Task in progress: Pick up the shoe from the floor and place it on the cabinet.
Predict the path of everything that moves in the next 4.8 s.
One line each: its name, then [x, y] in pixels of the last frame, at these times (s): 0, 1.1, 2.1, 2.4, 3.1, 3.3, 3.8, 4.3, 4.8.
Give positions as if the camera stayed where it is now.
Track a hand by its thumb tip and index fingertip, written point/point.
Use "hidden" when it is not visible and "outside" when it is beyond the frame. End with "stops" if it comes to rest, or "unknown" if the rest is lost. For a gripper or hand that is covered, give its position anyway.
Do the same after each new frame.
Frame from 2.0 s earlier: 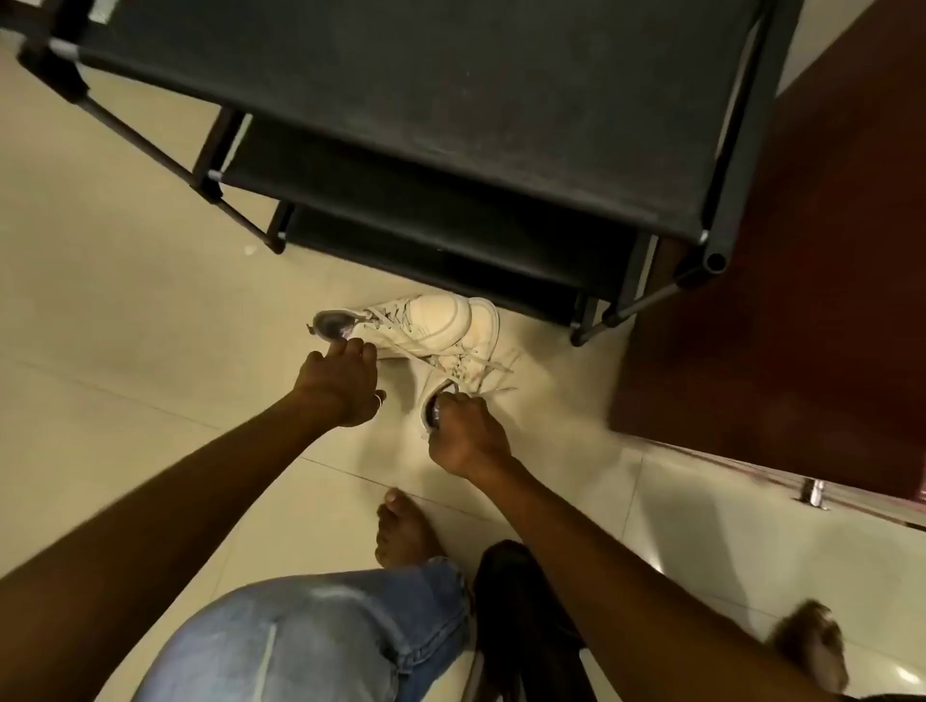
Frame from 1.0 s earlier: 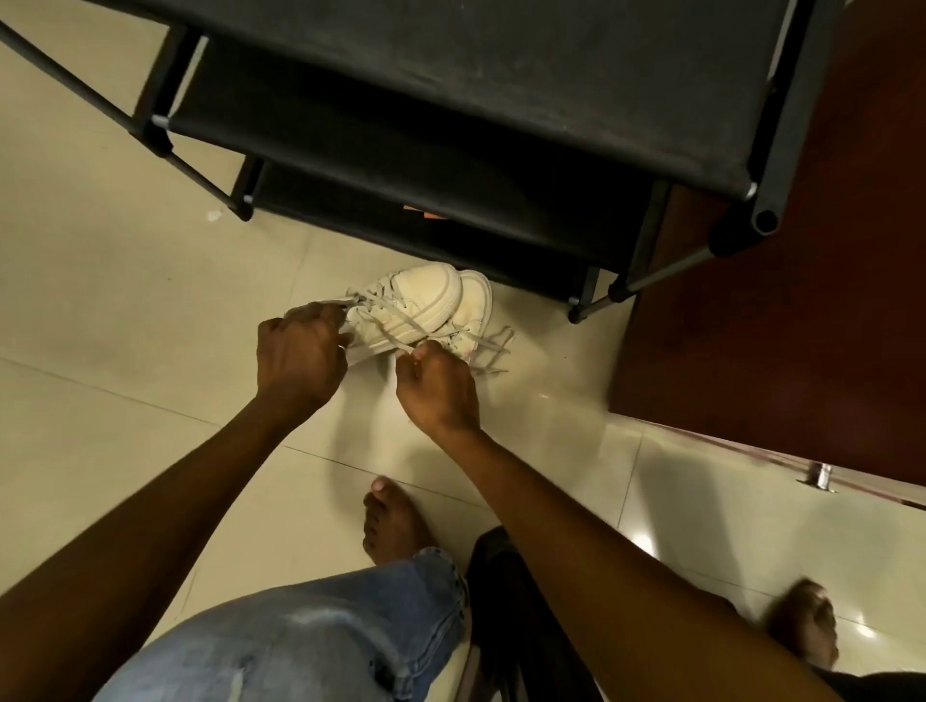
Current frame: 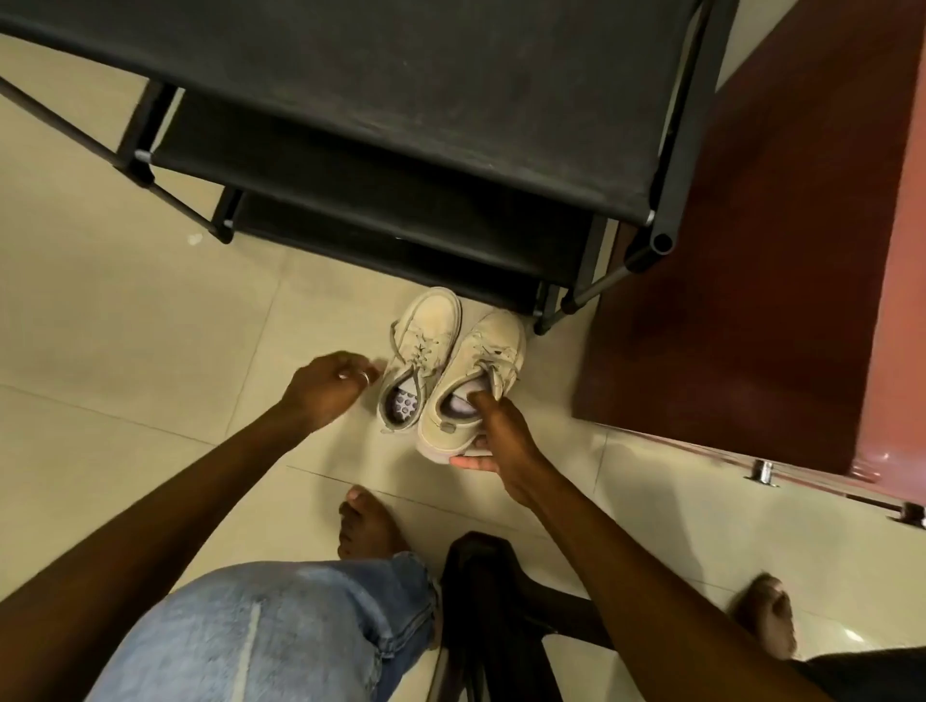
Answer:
cream lace-up sneaker: [473, 384] [515, 402] hidden hidden outside outside outside outside outside
cream lace-up sneaker: [420, 358] [421, 354] hidden hidden outside outside outside outside outside
left hand: [372, 370]/[371, 366] [365, 372]/[369, 385] unknown
right hand: [466, 395]/[466, 392] [521, 441]/[519, 411] unknown

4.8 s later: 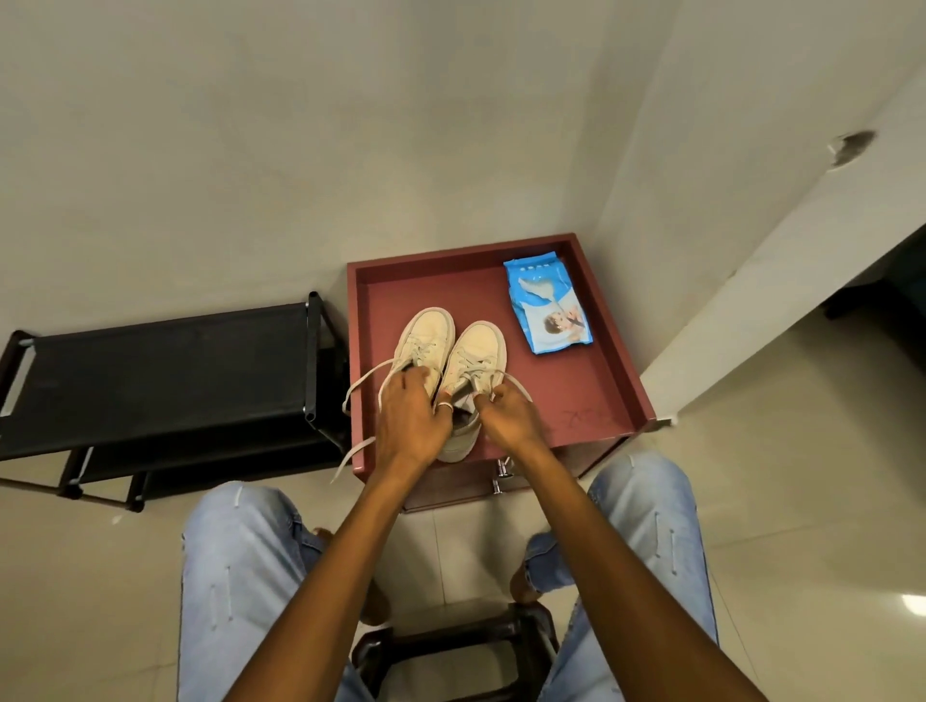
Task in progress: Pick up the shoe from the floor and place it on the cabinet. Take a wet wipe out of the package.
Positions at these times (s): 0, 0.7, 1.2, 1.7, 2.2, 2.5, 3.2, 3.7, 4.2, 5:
cream lace-up sneaker: [470, 385] [464, 357] [459, 365] [462, 371] [469, 377] [478, 382] stops
blue wet wipe package: [548, 302] [548, 302] [548, 302] [548, 302] [548, 302] [548, 302] [542, 302] [548, 305] [546, 306] [527, 284]
white wet wipe: hidden hidden hidden hidden hidden hidden hidden hidden [536, 291] [546, 267]
left hand: [447, 394]/[427, 372] [472, 405]/[467, 397] [461, 438]/[462, 418] [459, 433]/[462, 413] [470, 415]/[467, 416] [474, 412]/[478, 401] [472, 420]/[481, 406] [465, 459]/[478, 427] stops
right hand: [479, 396]/[478, 406] [495, 383]/[487, 359] [489, 399]/[494, 371] [505, 384]/[510, 394] [529, 315]/[518, 304] [480, 317]/[462, 312] [563, 316]/[554, 312] [550, 291]/[541, 284] [541, 315]/[552, 300] [574, 254]/[571, 253]

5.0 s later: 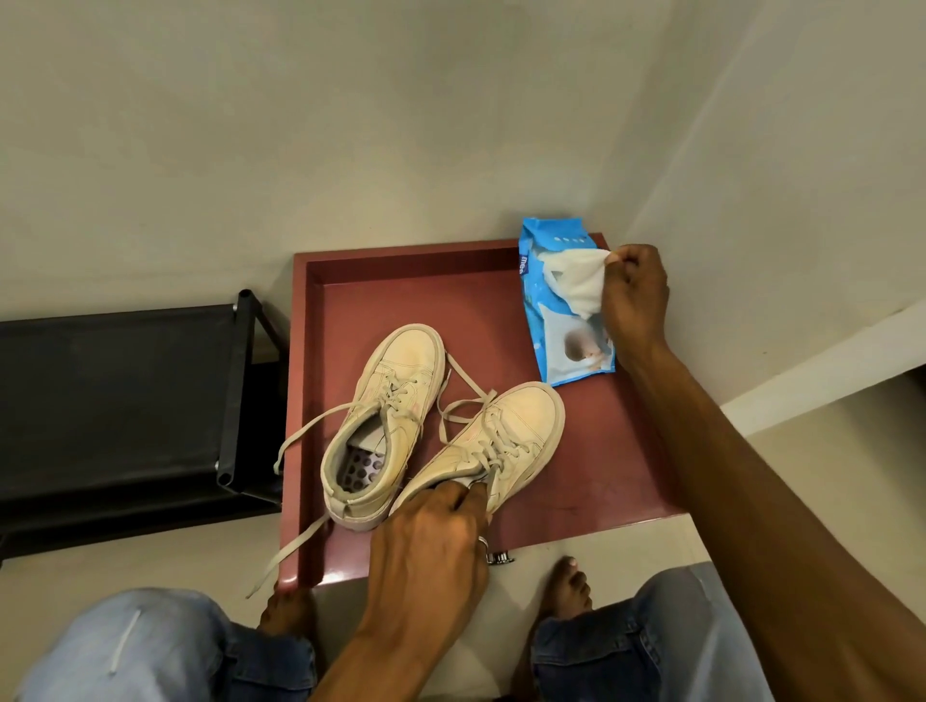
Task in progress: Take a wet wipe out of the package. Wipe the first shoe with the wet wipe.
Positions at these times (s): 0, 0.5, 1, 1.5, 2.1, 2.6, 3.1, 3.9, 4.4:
cream lace-up sneaker: [489, 453] [489, 455] [490, 456] [504, 460] [489, 565] stops
blue wet wipe package: [566, 304] [579, 339] stops
white wet wipe: [577, 278] [572, 302] [608, 274] [590, 345] [539, 447] [492, 454] [494, 471] [516, 444] [516, 443]
left hand: [464, 568]/[480, 512] [460, 567]/[478, 518] [460, 558]/[476, 511] [495, 524]/[465, 494] [523, 451]/[467, 395] [455, 418]/[458, 404] [490, 431]/[489, 408] [520, 467]/[495, 376] [522, 450]/[509, 441]
right hand: [619, 262]/[614, 261] [614, 274]/[605, 273] [649, 259]/[644, 244] [606, 323]/[587, 314] [572, 430]/[542, 415] [540, 457]/[525, 438] [512, 487]/[492, 456] [527, 428]/[526, 395] [518, 445]/[525, 374]

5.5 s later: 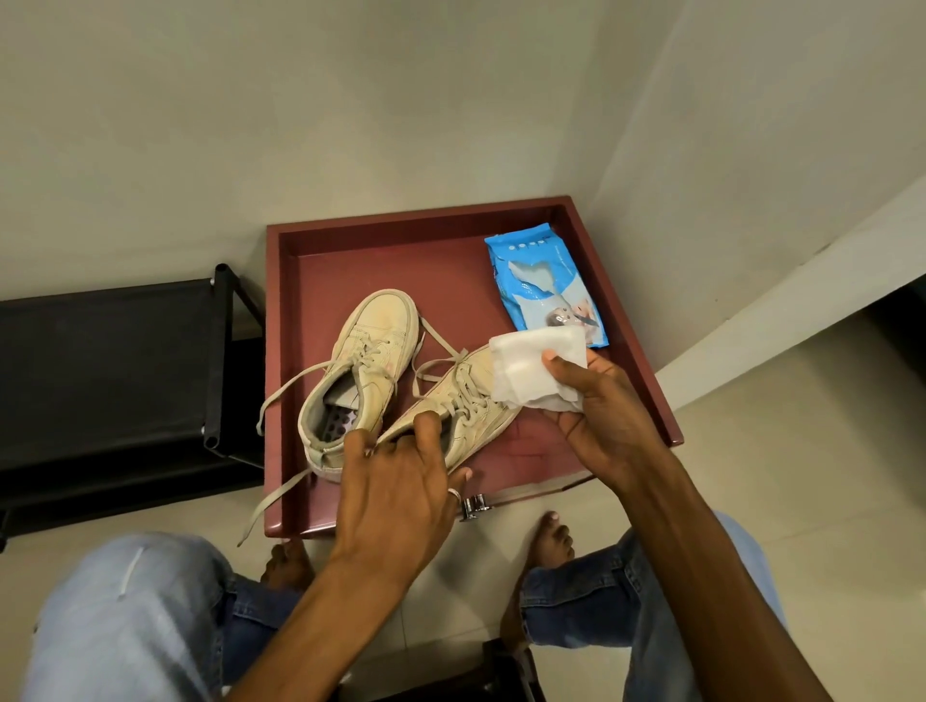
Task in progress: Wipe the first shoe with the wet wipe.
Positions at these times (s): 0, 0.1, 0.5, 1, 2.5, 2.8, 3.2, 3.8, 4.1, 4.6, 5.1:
cream lace-up sneaker: [456, 414] [454, 412] [458, 425] [460, 429] [458, 415] [456, 417] [455, 421] [453, 422] [448, 433] [467, 420] [455, 428]
white wet wipe: [538, 366] [536, 367] [535, 362] [539, 395] [419, 489] [416, 504] [434, 502] [457, 461] [483, 409] [435, 416] [416, 480]
left hand: [471, 457]/[435, 427] [461, 464]/[437, 434] [457, 438]/[432, 402] [439, 422]/[437, 398] [414, 409]/[431, 390] [414, 408]/[432, 391] [416, 408]/[433, 395] [417, 409]/[433, 394] [417, 414]/[433, 399] [367, 366]/[446, 396] [368, 360]/[441, 392]
right hand: [543, 356]/[536, 341] [542, 356]/[534, 341] [544, 352]/[541, 333] [541, 395]/[536, 410] [435, 531]/[409, 469] [425, 549]/[402, 491] [450, 544]/[421, 486] [465, 506]/[453, 446] [487, 452]/[482, 394] [447, 462]/[442, 402] [403, 547]/[384, 498]

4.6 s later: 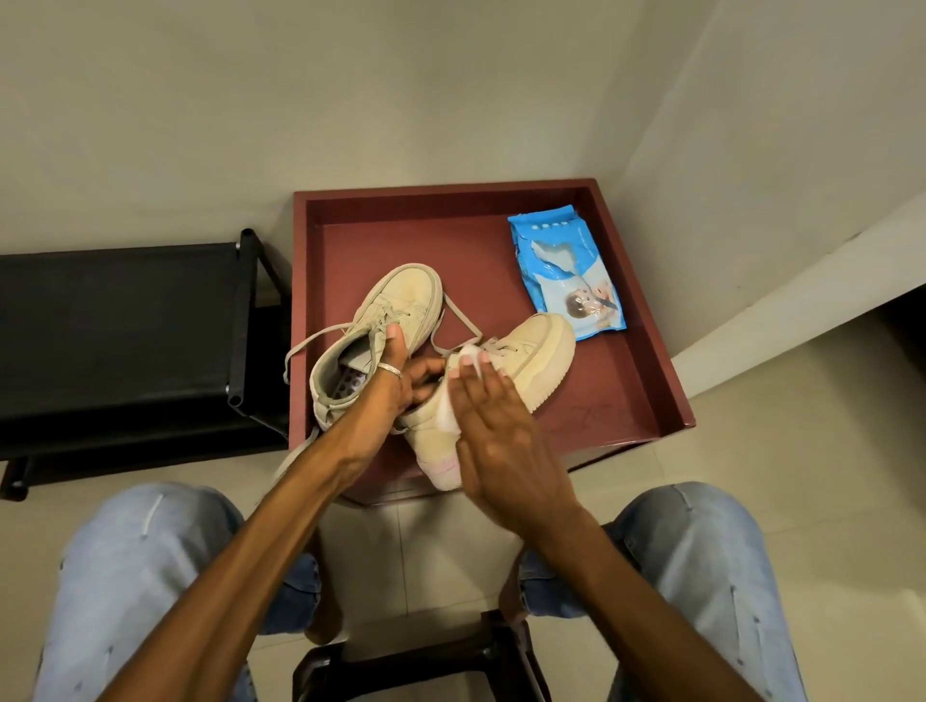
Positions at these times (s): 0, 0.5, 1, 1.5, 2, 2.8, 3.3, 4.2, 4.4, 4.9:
cream lace-up sneaker: [499, 379] [488, 386] [489, 378] [483, 393] [499, 378] [487, 381] [489, 383] [487, 417] stops
white wet wipe: [457, 384] [434, 445] [465, 414] [496, 379] [454, 399] [488, 413] [481, 418] [509, 414] [572, 374] [558, 383]
left hand: [397, 329]/[469, 365] [399, 322]/[464, 361] [432, 349]/[462, 362] [442, 386]/[457, 361] [441, 385]/[466, 359] [441, 388]/[449, 355] [448, 391]/[450, 358] [450, 431]/[461, 392] stops
right hand: [467, 428]/[464, 370] [420, 506]/[403, 460] [475, 457]/[455, 400] [498, 419]/[490, 366] [468, 436]/[455, 380] [484, 467]/[479, 405] [491, 469]/[480, 409] [520, 450]/[513, 394] [584, 405]/[582, 361] [558, 424]/[566, 373]

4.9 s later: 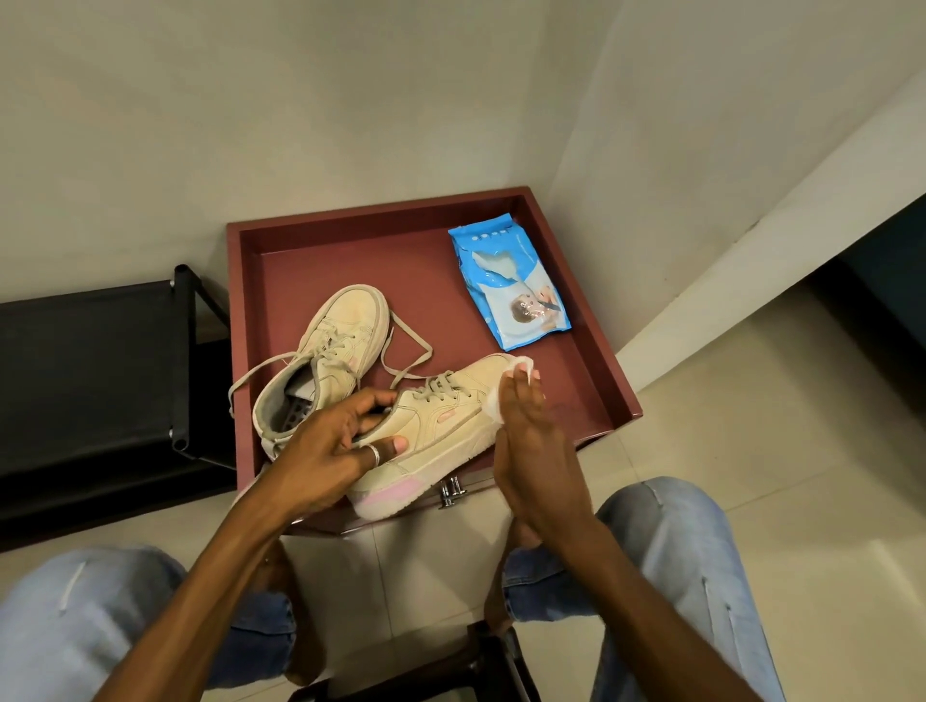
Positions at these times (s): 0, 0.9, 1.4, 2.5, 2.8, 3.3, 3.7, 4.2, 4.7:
white wet wipe: [506, 389] [494, 390] [477, 407] [423, 430] [446, 420] [470, 413] [424, 440] [412, 438] [374, 463]
left hand: [399, 447]/[408, 406] [401, 446]/[408, 405] [406, 449]/[410, 404] [402, 450]/[412, 402] [410, 451]/[417, 407] [408, 446]/[410, 399] [406, 450]/[414, 402] [373, 379]/[413, 404] [336, 355]/[416, 391]
right hand: [510, 430]/[513, 379] [501, 426]/[498, 379] [485, 443]/[488, 394] [433, 459]/[428, 406] [453, 454]/[453, 408] [480, 444]/[482, 399] [439, 471]/[431, 417] [423, 472]/[421, 409] [389, 494]/[381, 426]

